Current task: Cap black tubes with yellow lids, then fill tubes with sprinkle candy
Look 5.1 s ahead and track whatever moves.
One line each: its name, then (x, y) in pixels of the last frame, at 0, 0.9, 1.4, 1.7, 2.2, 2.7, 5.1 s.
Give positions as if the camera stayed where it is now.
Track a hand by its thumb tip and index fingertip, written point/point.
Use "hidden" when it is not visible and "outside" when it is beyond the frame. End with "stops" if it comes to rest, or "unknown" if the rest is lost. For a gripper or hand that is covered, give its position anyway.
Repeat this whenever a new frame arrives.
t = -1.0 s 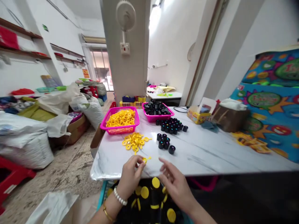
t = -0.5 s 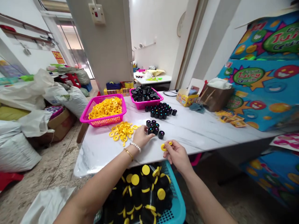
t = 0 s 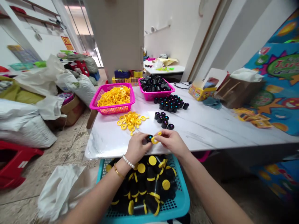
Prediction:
yellow ring lid: (156, 139) (149, 136) (150, 137) (152, 139) (150, 139) (154, 164) hidden
black tube: (148, 139) (145, 140) (147, 140) (149, 142) (148, 141) (148, 163) hidden
left hand: (150, 142)/(150, 137) (151, 139)/(151, 144) (152, 139)/(151, 139) (154, 143)/(151, 140) (153, 142)/(150, 139) (142, 180)/(144, 164) unknown
right hand: (154, 136)/(155, 136) (147, 133)/(151, 136) (148, 133)/(149, 135) (151, 131)/(149, 135) (147, 137)/(146, 135) (160, 169)/(157, 159) unknown

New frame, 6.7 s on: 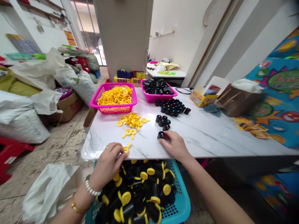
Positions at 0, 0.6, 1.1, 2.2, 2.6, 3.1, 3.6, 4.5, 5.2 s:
yellow ring lid: (127, 149) (159, 155) (166, 143) (146, 141) (146, 144) (147, 151) hidden hidden hidden
black tube: (161, 136) (152, 133) (150, 140) (144, 147) (144, 147) (143, 154) hidden hidden hidden
yellow ring lid: hidden hidden hidden hidden hidden hidden (129, 135) (164, 144) (151, 141)
black tube: (166, 128) (166, 128) (166, 128) (166, 128) (166, 128) (166, 128) (166, 128) (150, 141) (149, 143)
left hand: (125, 153)/(124, 154) (154, 151)/(152, 155) (153, 145)/(152, 139) (148, 143)/(150, 150) (148, 140)/(149, 148) (144, 142)/(148, 153) (129, 135)/(129, 138) (153, 143)/(153, 138) (153, 146)/(151, 146)
right hand: (161, 138)/(161, 133) (162, 153)/(160, 153) (166, 140)/(166, 142) (143, 139)/(147, 142) (147, 135)/(146, 142) (144, 148)/(140, 146) (152, 152)/(147, 148) (163, 144)/(163, 143) (149, 136)/(152, 137)

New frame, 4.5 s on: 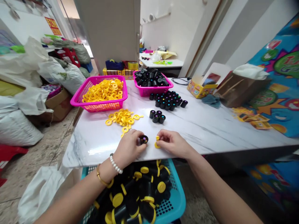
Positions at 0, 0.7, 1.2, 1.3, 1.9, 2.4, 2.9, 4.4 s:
yellow ring lid: (157, 144) (143, 141) (142, 137) (145, 142) (143, 141) (147, 143) (136, 178) hidden
black tube: (143, 140) (141, 143) (141, 142) (143, 146) (141, 143) (145, 146) (125, 188) hidden
yellow ring lid: (125, 129) (125, 129) (125, 129) (125, 129) (125, 129) (125, 129) (124, 130) (162, 144)
left hand: (146, 143)/(146, 137) (145, 146)/(144, 146) (147, 141)/(146, 146) (145, 136)/(145, 144) (147, 148)/(147, 141) (148, 147)/(150, 144) (124, 137)/(123, 131) (148, 127)/(147, 122)
right hand: (156, 143)/(157, 142) (140, 136)/(144, 137) (140, 136)/(144, 137) (141, 136)/(143, 137) (143, 137)/(142, 134) (143, 141)/(145, 138) (139, 179)/(136, 175) (163, 146)/(159, 142)

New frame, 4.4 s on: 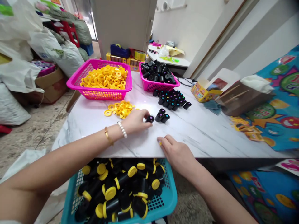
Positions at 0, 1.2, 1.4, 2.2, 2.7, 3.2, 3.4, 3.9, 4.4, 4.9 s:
yellow ring lid: (160, 143) (148, 135) (149, 134) (149, 134) (150, 133) (150, 134) (148, 132) (150, 133) (152, 136) (162, 194)
black tube: (150, 119) (144, 134) (144, 134) (145, 134) (146, 136) (148, 138) (145, 136) (147, 138) (148, 138) (157, 197)
left hand: (150, 124)/(149, 119) (148, 141)/(143, 138) (148, 141)/(144, 139) (149, 141)/(146, 139) (154, 130)/(151, 139) (151, 129)/(150, 138) (153, 137)/(151, 137) (154, 141)/(151, 139) (154, 141)/(151, 139) (166, 216)/(162, 190)
right hand: (163, 146)/(158, 141) (145, 128)/(145, 128) (145, 128)/(147, 130) (147, 128)/(149, 132) (147, 128)/(150, 132) (148, 130)/(151, 130) (149, 131)/(151, 128) (147, 135)/(147, 132) (147, 135)/(148, 134) (161, 197)/(158, 182)

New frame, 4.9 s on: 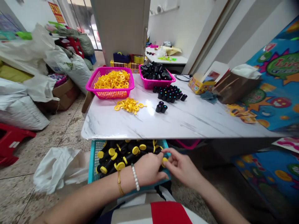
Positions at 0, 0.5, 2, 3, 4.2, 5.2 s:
yellow ring lid: hidden hidden (150, 120) (150, 120) (150, 122) (152, 138)
black tube: hidden hidden (146, 123) (148, 123) (148, 125) (151, 134)
left hand: (168, 174)/(165, 160) (139, 111)/(136, 108) (150, 126)/(151, 124) (153, 115)/(152, 126) (152, 126)/(151, 122) (150, 137)/(149, 131)
right hand: (164, 162)/(161, 154) (156, 168)/(156, 163) (147, 116)/(151, 118) (148, 115)/(151, 119) (150, 116)/(154, 118) (151, 138)/(152, 134)

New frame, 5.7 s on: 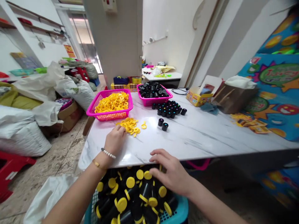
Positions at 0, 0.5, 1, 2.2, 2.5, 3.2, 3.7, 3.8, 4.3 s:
yellow ring lid: hidden (172, 132) (166, 138) (151, 143) (151, 142) (153, 144) (153, 139) (153, 142) (152, 142)
black tube: (165, 126) (165, 126) (152, 139) (150, 145) stops
left hand: (127, 132)/(127, 133) (165, 135)/(162, 135) (156, 143)/(154, 138) (155, 148)/(153, 145) (155, 148)/(154, 145) (153, 137)/(153, 144) (153, 136)/(152, 142) (153, 136)/(152, 143) (149, 134)/(154, 145)
right hand: (151, 170)/(150, 162) (171, 130)/(168, 130) (165, 140)/(162, 137) (149, 139)/(151, 139) (149, 138)/(151, 139) (149, 138)/(155, 141) (154, 133)/(153, 136) (154, 135)/(154, 137) (151, 143)/(149, 140)

